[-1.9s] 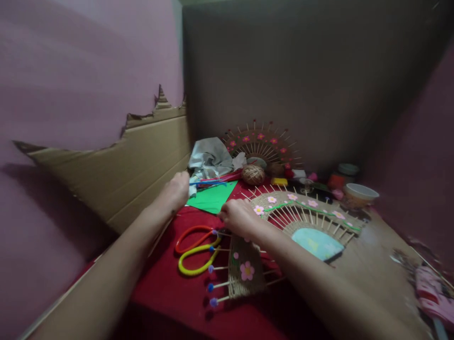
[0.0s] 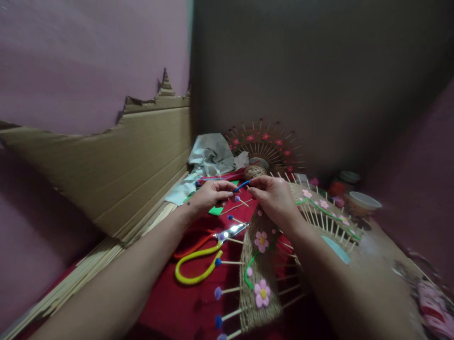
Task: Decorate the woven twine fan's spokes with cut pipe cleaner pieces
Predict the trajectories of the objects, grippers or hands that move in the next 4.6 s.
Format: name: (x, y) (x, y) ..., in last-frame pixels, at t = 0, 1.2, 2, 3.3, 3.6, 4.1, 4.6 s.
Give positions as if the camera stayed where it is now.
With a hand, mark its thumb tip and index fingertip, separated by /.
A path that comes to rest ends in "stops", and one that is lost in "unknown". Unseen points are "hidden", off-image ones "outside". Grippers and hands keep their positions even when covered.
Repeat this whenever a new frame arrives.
blue pipe cleaner: (240, 187) (240, 191) (238, 194) (239, 197) (242, 194) (239, 194) (228, 194)
left hand: (236, 197)/(239, 192) (240, 194)/(241, 193) (240, 198)/(239, 199) (242, 195)/(239, 197) (244, 203)/(241, 205) (235, 202)/(240, 202) (201, 258)/(202, 253)
right hand: (249, 187)/(246, 186) (248, 190)/(244, 192) (247, 192)/(243, 196) (244, 198)/(243, 200) (249, 194)/(247, 197) (248, 191)/(243, 191) (248, 194)/(242, 193)

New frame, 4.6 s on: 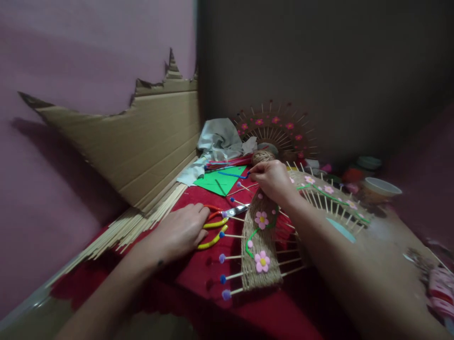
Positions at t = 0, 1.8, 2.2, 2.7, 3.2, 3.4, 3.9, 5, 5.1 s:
woven twine fan with pink flowers: (309, 205) (307, 211) (306, 210) (306, 211) (306, 210) (304, 207) (305, 208) (295, 215) (295, 214)
scissors with yellow and red handles: (216, 220) hidden (222, 198) (221, 206) (219, 211) stops
blue pipe cleaner: (233, 175) (232, 184) (227, 184) (219, 184) (228, 185) (229, 186) (244, 176) (249, 169) (248, 169)
right hand: (252, 175)/(247, 174) (251, 181)/(246, 180) (250, 182)/(247, 182) (250, 183)/(246, 181) (246, 184)/(246, 189) (246, 185)/(246, 190) (251, 186)/(244, 188) (266, 175)/(265, 175) (266, 177)/(263, 178)

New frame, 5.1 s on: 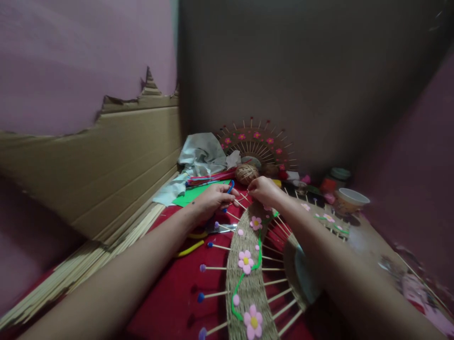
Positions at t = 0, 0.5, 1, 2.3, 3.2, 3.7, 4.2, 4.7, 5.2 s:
woven twine fan with pink flowers: (280, 231) (283, 234) (286, 245) stops
blue pipe cleaner: (231, 187) (225, 183) (238, 194) (236, 200) (234, 203) (222, 210) (234, 203) (235, 201) (234, 205)
left hand: (237, 200)/(239, 196) (235, 191)/(233, 195) (238, 194)/(240, 198) (242, 202)/(241, 204) (241, 204)/(239, 203) (237, 208)/(237, 205) (232, 204)/(231, 209) (237, 202)/(233, 204) (232, 212)/(230, 214)
right hand: (251, 193)/(248, 193) (254, 189)/(246, 185) (243, 202)/(241, 203) (244, 199)/(242, 198) (243, 199)/(237, 197) (242, 200)/(235, 200) stops

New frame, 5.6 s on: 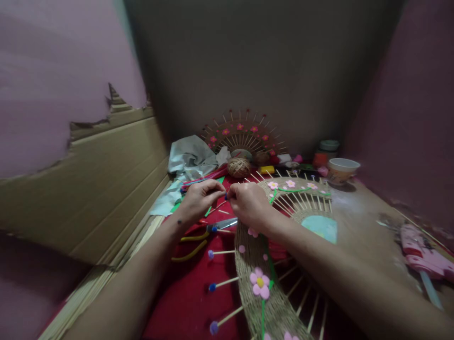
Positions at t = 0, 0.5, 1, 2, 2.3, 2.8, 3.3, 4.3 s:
scissors with yellow and red handles: (204, 232) (204, 232) (204, 232) (203, 233) (191, 239) (167, 219) (179, 206) (200, 213)
blue pipe cleaner: (225, 196) (228, 196) (228, 195) (217, 197) (218, 199) (217, 201) (220, 203) (222, 199)
left hand: (226, 194)/(225, 197) (231, 203)/(228, 204) (229, 203)/(229, 202) (202, 236)/(200, 233) (194, 241)/(186, 235) (155, 221)/(160, 216) (170, 214)/(171, 217) (196, 220)/(191, 222)
right hand: (233, 197)/(229, 199) (231, 193)/(231, 195) (237, 191)/(232, 190) (236, 187)/(231, 189) (237, 189)/(230, 190) stops

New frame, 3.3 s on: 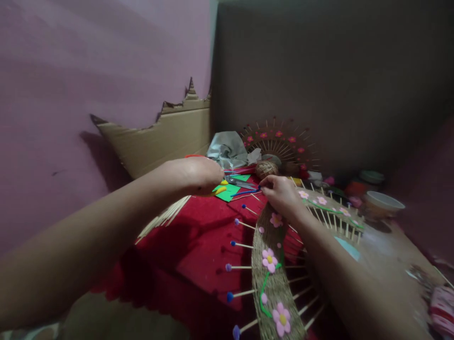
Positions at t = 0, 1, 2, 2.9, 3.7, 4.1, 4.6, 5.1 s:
woven twine fan with pink flowers: (299, 233) (299, 232) (302, 231) (301, 227) stops
scissors with yellow and red handles: (221, 180) (232, 193) (229, 197) (226, 208) stops
blue pipe cleaner: (245, 193) (248, 190) (236, 181) (243, 174) (258, 173) (260, 177) (259, 180) (257, 185)
left hand: (210, 186)/(208, 189) (225, 198)/(220, 199) (223, 197)/(217, 201) (233, 187)/(232, 186) (259, 176)/(256, 173) (264, 188)/(256, 191) (261, 192)/(253, 194) (261, 194)/(251, 197)
right hand: (265, 188)/(259, 186) (265, 187)/(259, 186) (263, 192)/(258, 190) (258, 191)/(258, 194) (261, 193)/(259, 198) (264, 191)/(262, 189) stops

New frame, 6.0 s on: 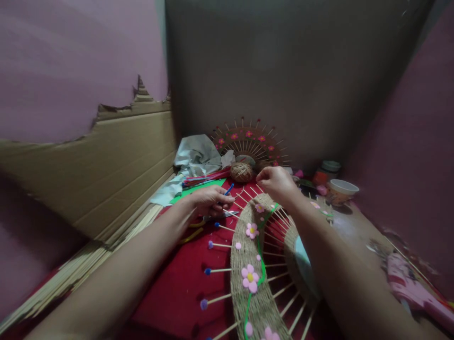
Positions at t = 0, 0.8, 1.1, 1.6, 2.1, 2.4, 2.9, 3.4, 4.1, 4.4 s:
woven twine fan with pink flowers: (277, 230) (268, 226) (257, 225) (247, 227) (249, 223) (255, 220) (261, 229) (266, 233) stops
blue pipe cleaner: (229, 190) (220, 181) (214, 177) (226, 165) (235, 155) (242, 141) (260, 131) (281, 152) (284, 152) (282, 147)
left hand: (237, 202)/(227, 204) (230, 193)/(220, 194) (225, 189)/(213, 192) (234, 178)/(223, 178) (239, 170)/(229, 171) (243, 160)/(231, 162) (244, 137)/(237, 144) (262, 156)/(264, 157) (262, 157)/(265, 157) (262, 155)/(260, 157)
right hand: (262, 182)/(255, 183) (242, 187)/(244, 190) (242, 182)/(243, 181) (250, 181)/(251, 183) (258, 172)/(255, 175) (263, 164)/(259, 166) (270, 169)/(262, 164) (273, 168)/(264, 158) (276, 170)/(263, 165) (274, 169)/(260, 166)

